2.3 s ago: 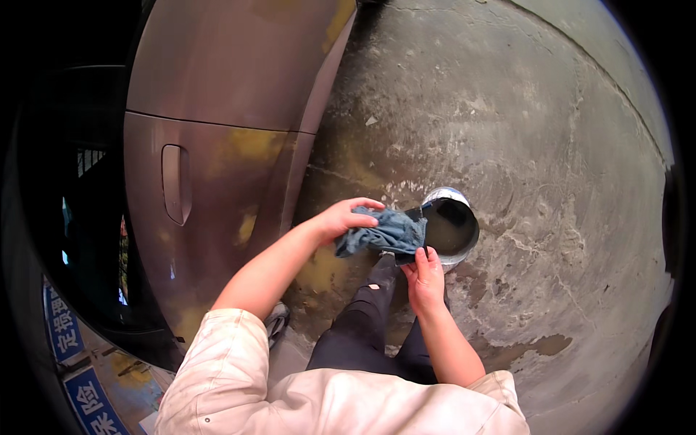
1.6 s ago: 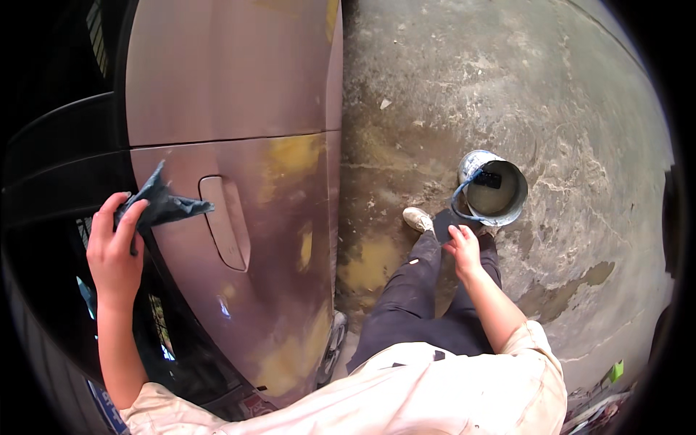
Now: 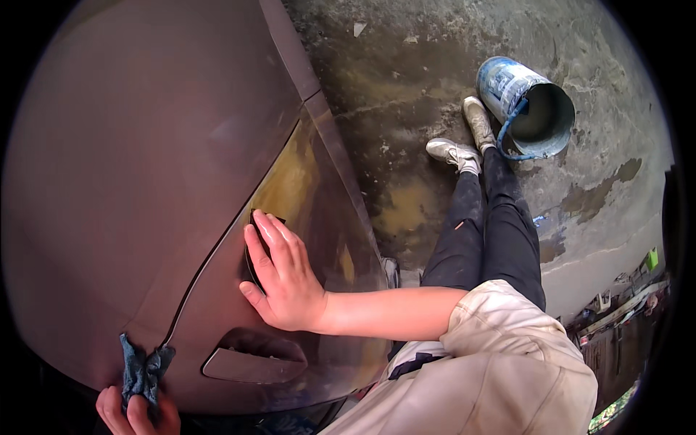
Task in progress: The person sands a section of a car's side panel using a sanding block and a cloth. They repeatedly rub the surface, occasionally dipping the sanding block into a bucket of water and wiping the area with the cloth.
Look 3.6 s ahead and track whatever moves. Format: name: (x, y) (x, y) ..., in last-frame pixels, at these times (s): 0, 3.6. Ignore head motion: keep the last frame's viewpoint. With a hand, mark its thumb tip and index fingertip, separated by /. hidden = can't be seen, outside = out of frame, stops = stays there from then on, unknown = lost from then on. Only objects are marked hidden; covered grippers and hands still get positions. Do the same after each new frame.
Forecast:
black sanding block: (257, 248) (282, 210)
right hand: (246, 278)/(254, 222) (271, 216)/(269, 170)

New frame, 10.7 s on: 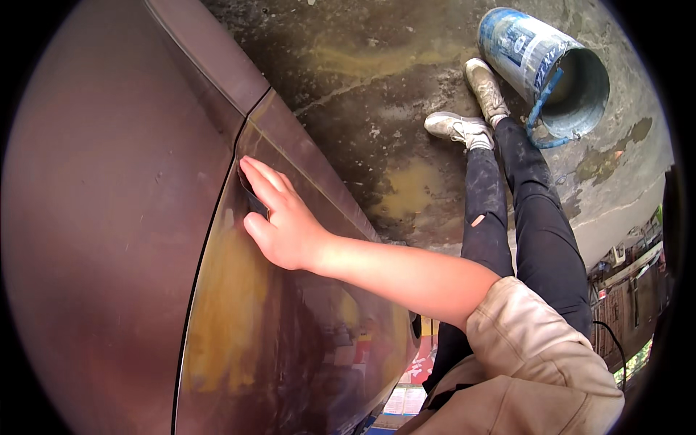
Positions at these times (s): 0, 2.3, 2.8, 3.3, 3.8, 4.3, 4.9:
black sanding block: (253, 196) (211, 354) (216, 347) (220, 341) (215, 333) (234, 316) (226, 323)
right hand: (248, 217)/(250, 164) (211, 371)/(203, 292) (217, 343)/(206, 276) (223, 364)/(203, 304) (231, 354)/(191, 321) (230, 327)/(197, 288) (222, 340)/(193, 298)

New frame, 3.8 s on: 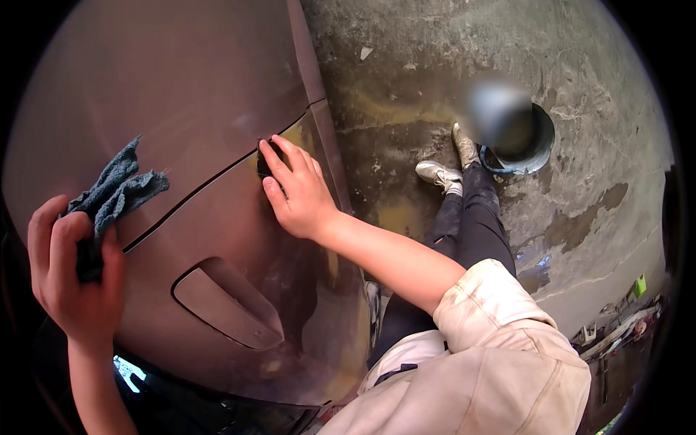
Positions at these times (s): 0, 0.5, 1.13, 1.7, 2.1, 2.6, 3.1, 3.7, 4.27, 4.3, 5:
blue cloth: (112, 199) (113, 194) (110, 194) (109, 192) (116, 205) (162, 241) (245, 158) (478, 186) (500, 191) (498, 188) (508, 188)
black sanding block: (269, 163) (282, 165) (277, 164) (248, 174) (273, 159) (383, 149) (446, 171) (462, 152) (484, 165) (482, 165) (492, 165)
left hand: (90, 232)/(79, 226) (88, 227)/(78, 221) (89, 226)/(78, 225) (90, 228)/(79, 226) (100, 240)/(88, 237) (171, 277)/(162, 281) (285, 173)/(281, 171) (457, 209)/(458, 163) (296, 187)/(292, 141) (298, 178)/(294, 134) (288, 186)/(280, 138)
right hand: (264, 188)/(261, 148) (278, 167)/(271, 140) (269, 171)/(267, 142) (241, 204)/(232, 167) (277, 175)/(269, 151) (384, 161)/(380, 147) (438, 177)/(446, 154) (493, 152)/(461, 161) (515, 165)/(489, 176) (515, 167)/(490, 178) (523, 165)/(498, 173)

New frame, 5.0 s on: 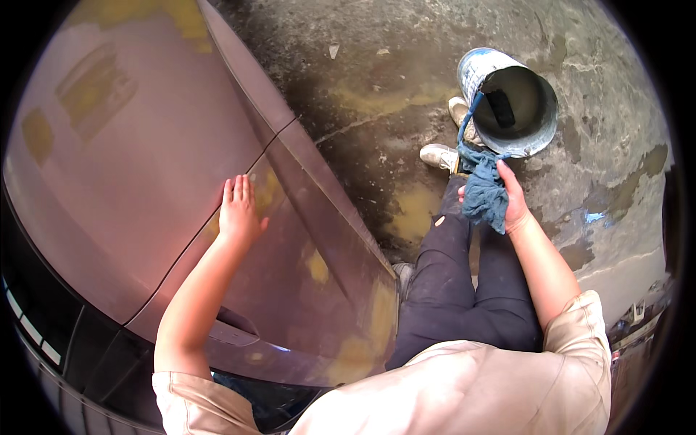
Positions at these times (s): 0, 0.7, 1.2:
blue cloth: (484, 190) (503, 142) (511, 119)
left hand: (265, 218)/(250, 180) (416, 192)/(413, 183) (436, 190)/(428, 168)
right hand: (503, 157)/(470, 173) (512, 118)/(513, 100) (510, 129)/(518, 106)

